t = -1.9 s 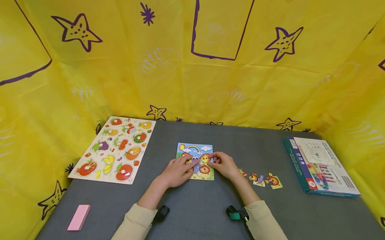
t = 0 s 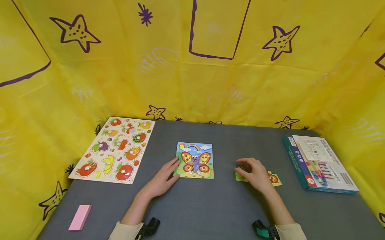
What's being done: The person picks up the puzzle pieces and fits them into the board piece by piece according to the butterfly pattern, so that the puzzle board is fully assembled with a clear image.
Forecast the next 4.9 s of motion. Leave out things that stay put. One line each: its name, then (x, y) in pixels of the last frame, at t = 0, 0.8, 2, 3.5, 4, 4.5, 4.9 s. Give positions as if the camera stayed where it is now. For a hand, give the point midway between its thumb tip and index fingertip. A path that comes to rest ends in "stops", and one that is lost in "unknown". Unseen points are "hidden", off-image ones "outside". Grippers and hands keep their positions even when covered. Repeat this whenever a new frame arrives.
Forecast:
green corner puzzle piece: (241, 176) (240, 174) (186, 167) (183, 169) stops
right hand: (235, 168) (240, 176) (187, 165) (183, 165) (182, 165) (182, 169) (182, 170)

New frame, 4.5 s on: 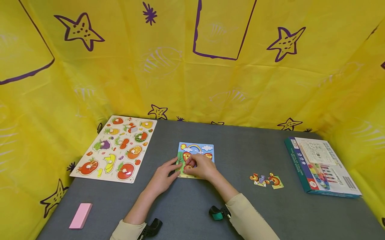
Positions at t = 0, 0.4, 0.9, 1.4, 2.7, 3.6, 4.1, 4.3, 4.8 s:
purple butterfly body puzzle piece: (259, 180) (259, 180) (259, 180) (259, 180) (227, 172) (195, 169) stops
right hand: (183, 170) (183, 170) (185, 169) (229, 172) (230, 170) (197, 168) stops

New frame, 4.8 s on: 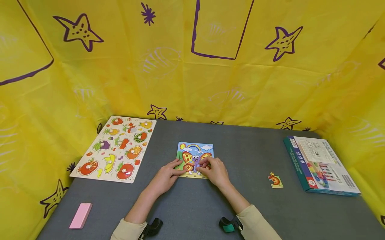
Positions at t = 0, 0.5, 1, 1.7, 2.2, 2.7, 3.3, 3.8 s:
orange lower wing corner puzzle piece: (276, 181) (276, 181) (276, 181) (276, 181) (276, 181) (265, 176) (210, 170) (207, 170)
left hand: (181, 173) (180, 174) (186, 175) (192, 179) (192, 179) (192, 179) stops
right hand: (196, 169) (196, 169) (196, 172) (226, 171) (275, 181) (265, 174) (213, 167) (207, 167)

